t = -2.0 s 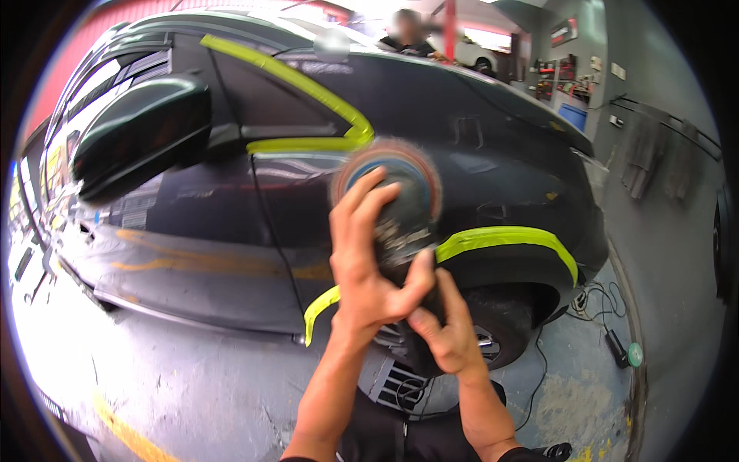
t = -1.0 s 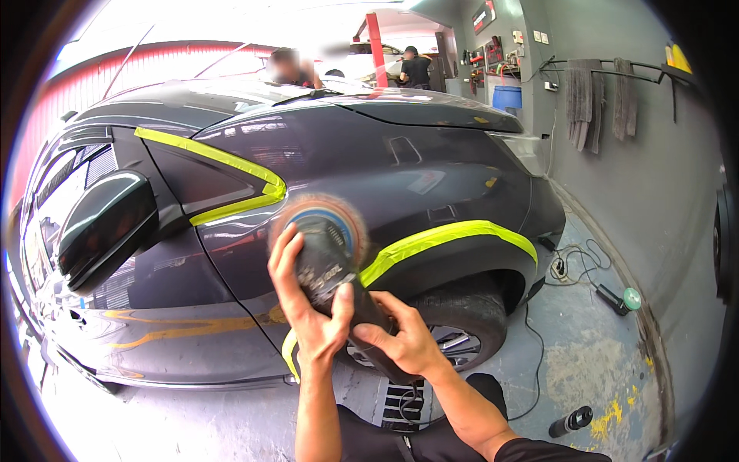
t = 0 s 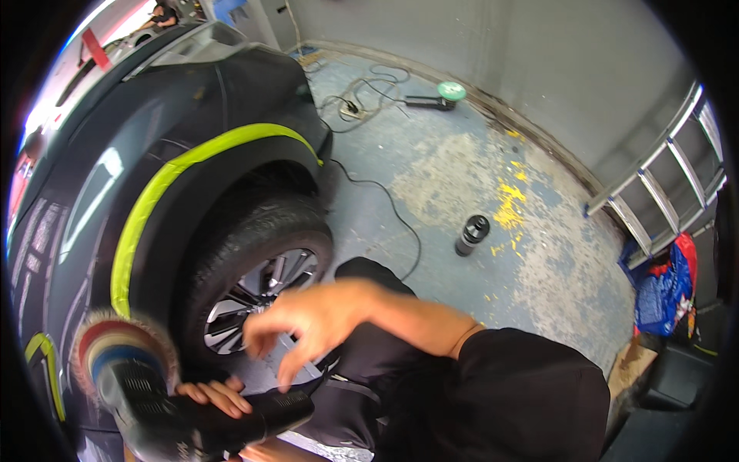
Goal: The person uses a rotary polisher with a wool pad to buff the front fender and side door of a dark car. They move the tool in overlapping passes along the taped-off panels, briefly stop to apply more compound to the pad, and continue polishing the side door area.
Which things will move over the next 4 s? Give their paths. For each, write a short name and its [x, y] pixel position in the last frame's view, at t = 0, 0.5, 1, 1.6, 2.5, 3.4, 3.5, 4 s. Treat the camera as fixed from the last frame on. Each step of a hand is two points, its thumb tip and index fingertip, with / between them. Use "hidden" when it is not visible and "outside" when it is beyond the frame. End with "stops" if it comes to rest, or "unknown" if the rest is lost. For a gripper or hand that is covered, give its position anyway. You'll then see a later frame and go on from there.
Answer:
black rotary polisher with wool pad: [167, 410] [288, 341] [339, 299] [360, 297] [369, 292] [377, 290] stops
black compound bottle with purple label: [472, 236] [500, 231] [480, 203] [582, 65] [403, 180] [422, 176] [423, 174] [437, 178]
left hand: outside/[196, 388] [333, 376]/[293, 365] [362, 329]/[331, 317] [373, 326]/[353, 312] [379, 323]/[363, 305] [381, 322]/[367, 308] [381, 320]/[366, 307] [369, 312]/[366, 305]
right hand: [286, 381]/[262, 341] [488, 251]/[488, 236] [494, 196]/[480, 205] [569, 51]/[542, 22] [391, 181]/[401, 167] [410, 175]/[409, 163] [408, 175]/[408, 159] [415, 190]/[417, 156]

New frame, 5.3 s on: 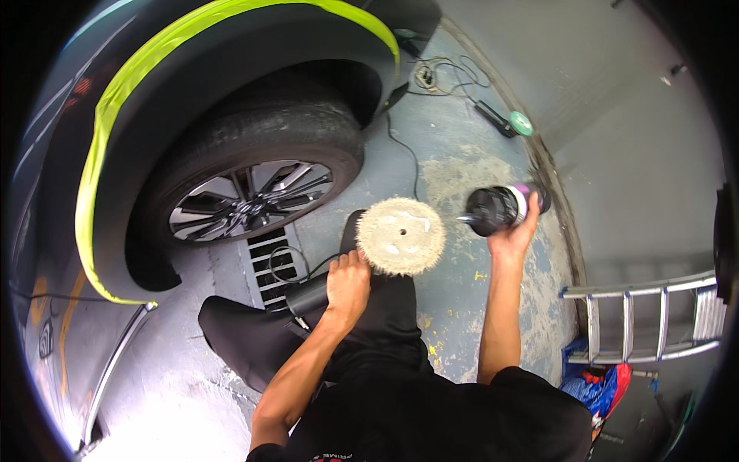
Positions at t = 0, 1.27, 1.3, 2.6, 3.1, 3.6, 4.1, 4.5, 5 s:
black rotary polisher with wool pad: [379, 256] [261, 288] [250, 299] hidden hidden hidden hidden hidden hidden
black compound bottle with purple label: [506, 207] hidden hidden [448, 326] stops
left hand: [361, 276]/[359, 257] [287, 317]/[262, 299] [279, 324]/[252, 305] unknown
right hand: [532, 197]/[510, 187] [396, 250]/[401, 250] [401, 251]/[406, 249] [87, 423]/[56, 381] [90, 426]/[59, 383] [89, 426]/[59, 388] unknown

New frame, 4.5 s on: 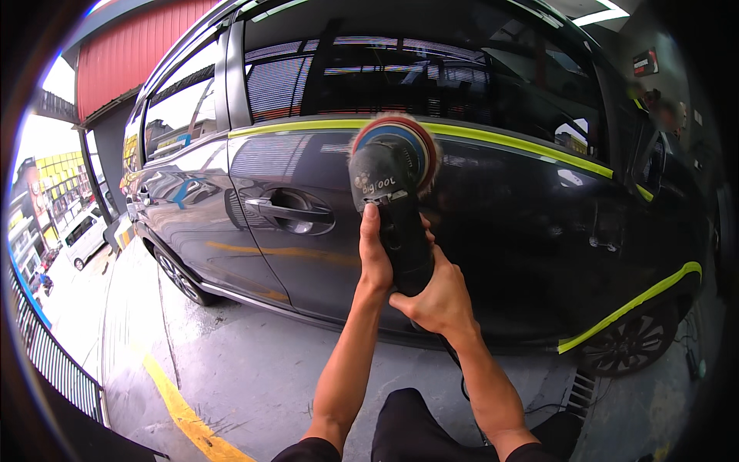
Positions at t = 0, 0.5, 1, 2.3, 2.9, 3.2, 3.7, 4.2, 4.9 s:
black rotary polisher with wool pad: [390, 191] [236, 182] [261, 199] [504, 236] [559, 242] [599, 248] [628, 259] [642, 260] [641, 256]
left hand: [364, 202]/[418, 214] [210, 191]/[257, 176] [229, 227]/[280, 200] [512, 273]/[492, 242] [572, 254]/[541, 233] [612, 259]/[583, 245] [642, 275]/[619, 232] [652, 268]/[650, 228] [652, 257]/[646, 219]
right hand: [397, 295]/[417, 249] [269, 248]/[289, 213] [306, 275]/[319, 240] [478, 325]/[503, 305] [567, 310]/[563, 295] [607, 309]/[599, 296] [624, 311]/[614, 298] [633, 311]/[621, 299] [637, 306]/[623, 298]

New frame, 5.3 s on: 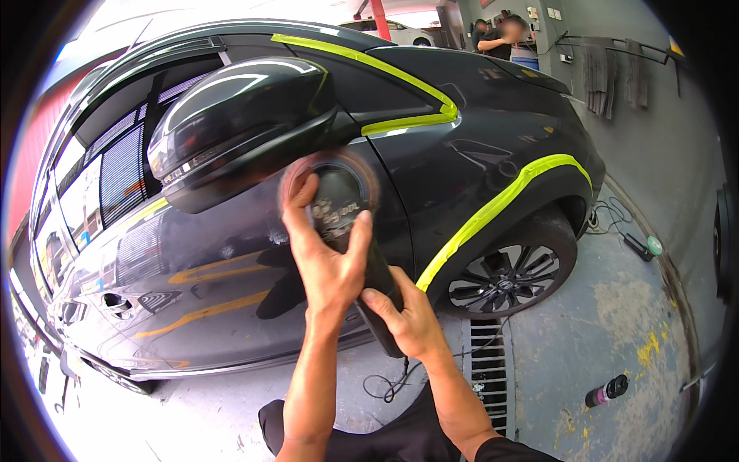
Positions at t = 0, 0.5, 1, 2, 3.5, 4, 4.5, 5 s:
black rotary polisher with wool pad: [342, 222] [369, 220] [338, 243] [333, 247] [254, 247] [150, 273] [97, 290] [78, 299]
left hand: [362, 216]/[311, 180] [391, 220]/[346, 180] [357, 255]/[318, 212] [352, 264]/[315, 212] [264, 241]/[231, 192] [149, 272]/[127, 237] [94, 286]/[82, 266] [65, 292]/[63, 282]
right hand: [365, 292]/[371, 275] [384, 291]/[387, 276] [348, 315]/[356, 287] [334, 317]/[343, 286] [275, 299]/[278, 290] [165, 321]/[178, 311] [110, 328]/[123, 319] [80, 325]/[96, 313]

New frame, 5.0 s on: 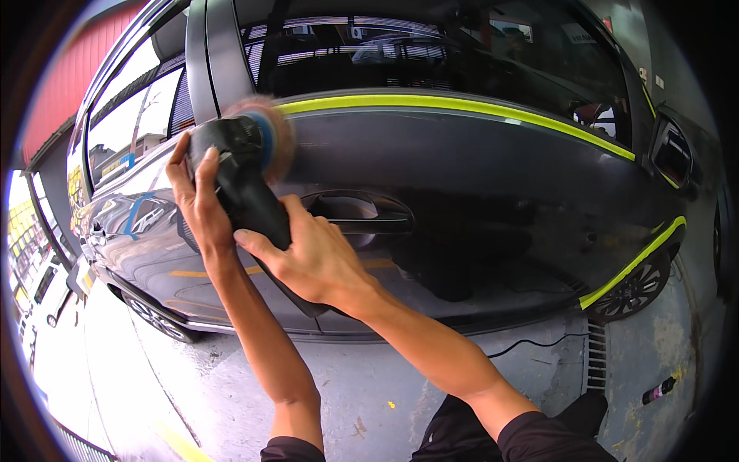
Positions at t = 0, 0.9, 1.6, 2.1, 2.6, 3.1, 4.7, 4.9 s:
black rotary polisher with wool pad: [240, 179] [327, 195] [540, 220] [475, 225] [419, 220] [317, 201] [248, 230] [257, 226]
left hand: [207, 151]/[190, 136] [322, 177]/[276, 143] [572, 230]/[566, 174] [496, 255]/[474, 209] [440, 239]/[388, 195] [327, 211]/[260, 180] [236, 244]/[198, 222] [245, 244]/[204, 220]
right hand: [240, 239]/[277, 222] [346, 277]/[364, 249] [540, 290]/[528, 259] [474, 306]/[475, 257] [427, 293]/[439, 260] [355, 273]/[366, 233] [287, 288]/[305, 249] [292, 288]/[311, 246]

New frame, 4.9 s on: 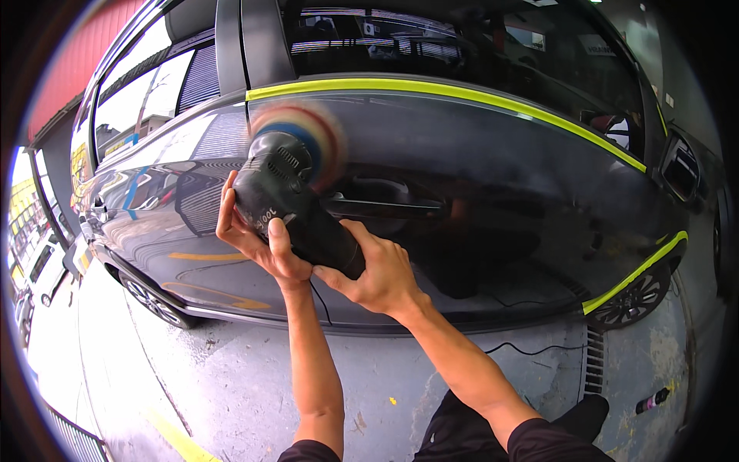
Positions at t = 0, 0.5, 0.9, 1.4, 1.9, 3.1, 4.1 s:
black rotary polisher with wool pad: [286, 202] [297, 203] [334, 201] [382, 210] [426, 210] [522, 231] [314, 155]
left hand: [276, 218]/[228, 191] [291, 219]/[240, 187] [340, 218]/[279, 179] [400, 229]/[336, 185] [454, 236]/[402, 189] [542, 267]/[533, 230] [274, 115]/[252, 91]
right hand: [317, 271]/[338, 228] [328, 274]/[351, 230] [359, 279]/[379, 236] [397, 286]/[412, 244] [431, 290]/[443, 245] [514, 306]/[507, 271] [331, 258]/[351, 176]

